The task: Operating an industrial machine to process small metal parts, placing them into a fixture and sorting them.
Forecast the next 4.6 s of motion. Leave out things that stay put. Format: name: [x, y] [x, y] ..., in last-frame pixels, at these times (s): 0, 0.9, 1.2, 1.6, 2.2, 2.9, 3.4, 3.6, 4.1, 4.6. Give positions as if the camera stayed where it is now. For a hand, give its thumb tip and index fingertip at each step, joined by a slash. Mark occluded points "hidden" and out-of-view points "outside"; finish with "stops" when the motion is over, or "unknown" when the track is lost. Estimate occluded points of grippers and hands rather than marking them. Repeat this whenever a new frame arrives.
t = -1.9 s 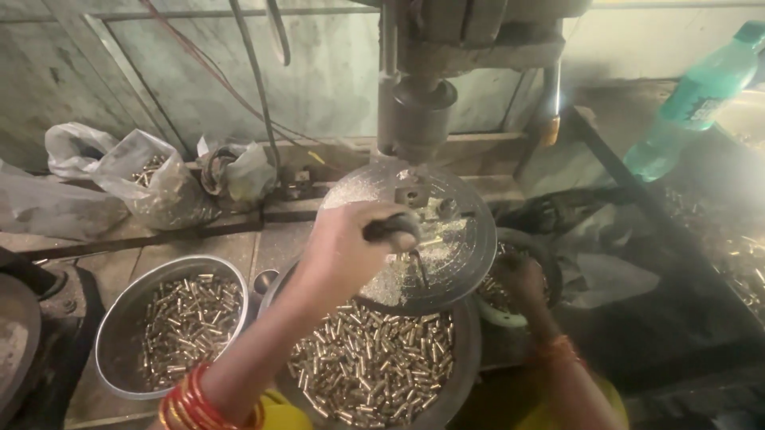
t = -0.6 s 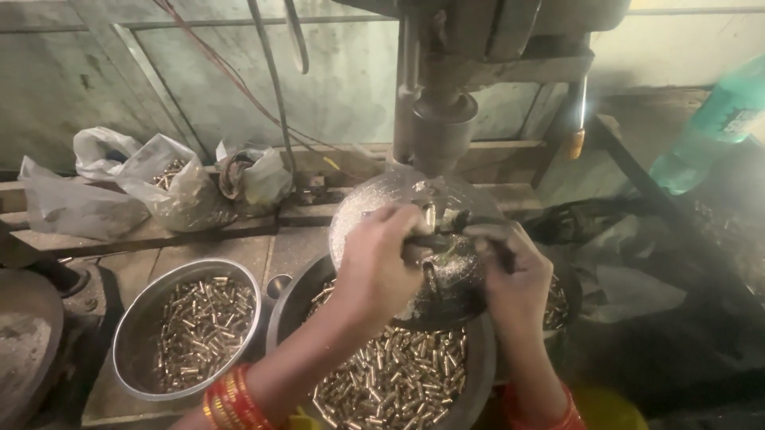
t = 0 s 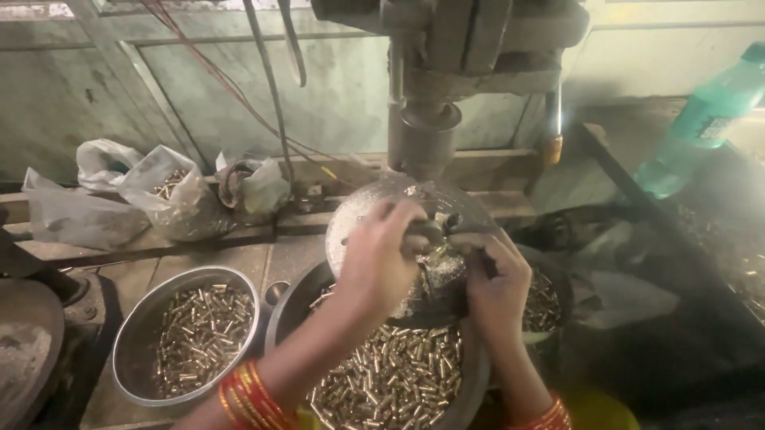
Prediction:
round metal pin holder: [423, 235] [424, 245] [420, 246] [422, 233] [393, 243] [409, 237] [423, 236] [425, 245] [418, 227] [414, 258]
left hand: [409, 243]/[419, 219] [418, 242]/[395, 186] [420, 248]/[393, 201] [409, 242]/[422, 213] [395, 250]/[411, 235] [399, 239]/[407, 227] [415, 236]/[395, 177] [412, 251]/[400, 192] [405, 232]/[408, 201] [416, 262]/[430, 251]
right hand: [464, 244]/[455, 233] [523, 114]/[563, 62] [519, 75]/[535, 59] [476, 294]/[479, 288] [529, 245]/[521, 233] [452, 246]/[450, 223] [532, 174]/[585, 141] [532, 82]/[551, 48] [507, 154]/[510, 145] [474, 287]/[472, 284]

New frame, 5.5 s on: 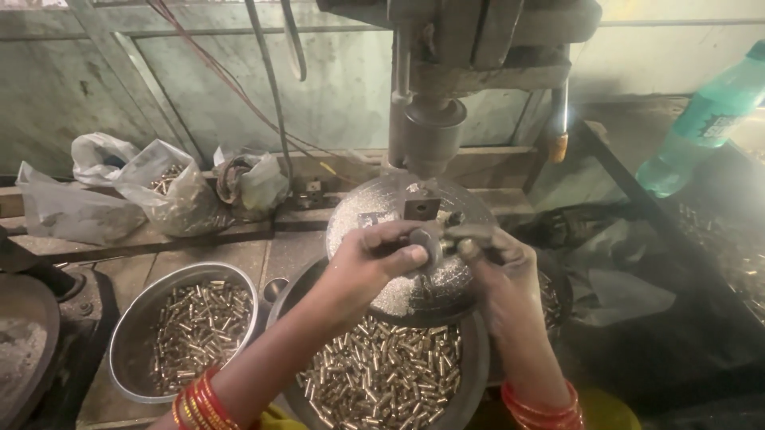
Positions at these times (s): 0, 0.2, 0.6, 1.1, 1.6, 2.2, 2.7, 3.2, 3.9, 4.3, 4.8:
round metal pin holder: [422, 247] [405, 235] [419, 229] [436, 255] [430, 235] [408, 250] [415, 243] [410, 234] [418, 228] stops
small brass pin: [449, 244] [418, 215] hidden hidden hidden hidden hidden hidden hidden hidden hidden
left hand: [419, 253]/[432, 232] [397, 244]/[411, 223] [402, 238]/[395, 199] [420, 255]/[403, 202] [424, 240]/[434, 213] [414, 264]/[424, 251] [419, 244]/[433, 239] [410, 246]/[415, 236] [411, 230]/[395, 170] [408, 232]/[391, 188] [415, 238]/[425, 211]
right hand: [459, 244]/[457, 229] [466, 235]/[469, 211] [478, 237]/[475, 223] [531, 59]/[537, 60] [490, 241]/[490, 232] [504, 271]/[505, 262] [474, 254]/[492, 218] [456, 250]/[454, 209] [532, 125]/[590, 82] [507, 64]/[524, 53] [496, 255]/[497, 248]

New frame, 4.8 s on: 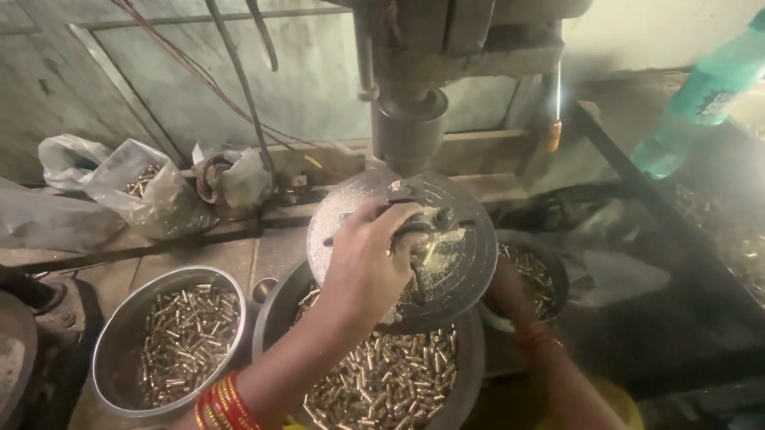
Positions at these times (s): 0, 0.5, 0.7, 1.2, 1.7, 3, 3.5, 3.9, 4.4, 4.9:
round metal pin holder: [412, 227] [388, 242] [407, 241] [394, 230] [408, 226] [403, 249] [380, 236] [419, 238] [411, 238] [407, 239]
small brass pin: hidden [516, 228] [458, 235] [408, 207] hidden hidden hidden hidden hidden hidden
small brass pin: hidden hidden hidden hidden hidden hidden hidden [460, 238] [436, 236] hidden
left hand: [407, 236]/[417, 207] [393, 253]/[407, 232] [406, 248]/[426, 228] [387, 240]/[398, 216] [401, 228]/[372, 166] [408, 253]/[422, 239] [383, 242]/[395, 226] [418, 242]/[433, 222] [408, 247]/[421, 233] [403, 242]/[401, 224]
right hand: [493, 243]/[494, 237] [520, 236]/[520, 227] [486, 236]/[481, 224] [457, 229]/[454, 209] [491, 203]/[507, 187] [482, 277]/[482, 273] [512, 242]/[512, 232] [472, 238]/[477, 211] [442, 237]/[439, 221] [454, 230]/[450, 215]

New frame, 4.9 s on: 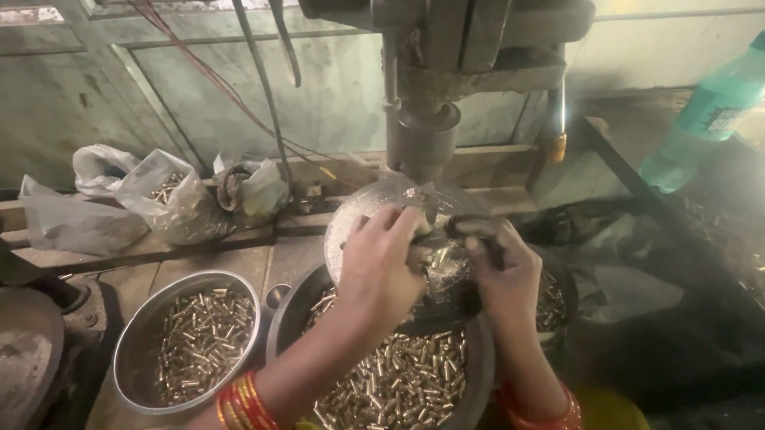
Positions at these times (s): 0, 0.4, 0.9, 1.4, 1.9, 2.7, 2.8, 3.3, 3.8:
round metal pin holder: [421, 248] [428, 230] [421, 235] [427, 245] [409, 269] [401, 282] [393, 266] [383, 266] [386, 260]
left hand: [417, 252]/[415, 234] [417, 242]/[423, 221] [412, 237]/[387, 178] [426, 246]/[412, 214] [414, 281]/[420, 255] [384, 289]/[409, 268] [387, 280]/[404, 267] [386, 272]/[391, 258] [391, 269]/[394, 252]
right hand: [468, 240]/[464, 225] [474, 230]/[465, 217] [524, 98]/[566, 39] [509, 76]/[529, 63] [495, 257]/[492, 235] [434, 287]/[412, 244] [434, 292]/[407, 240] [428, 296]/[404, 262] [424, 337]/[422, 324]

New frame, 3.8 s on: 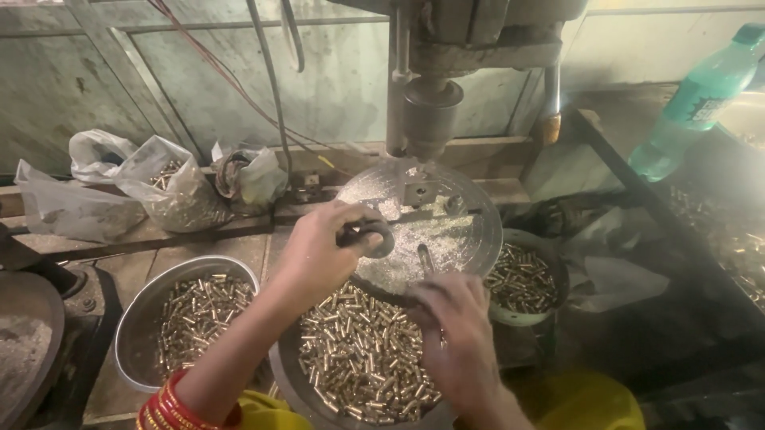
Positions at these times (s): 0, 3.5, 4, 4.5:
round metal pin holder: [375, 239] [436, 274] [436, 274] hidden

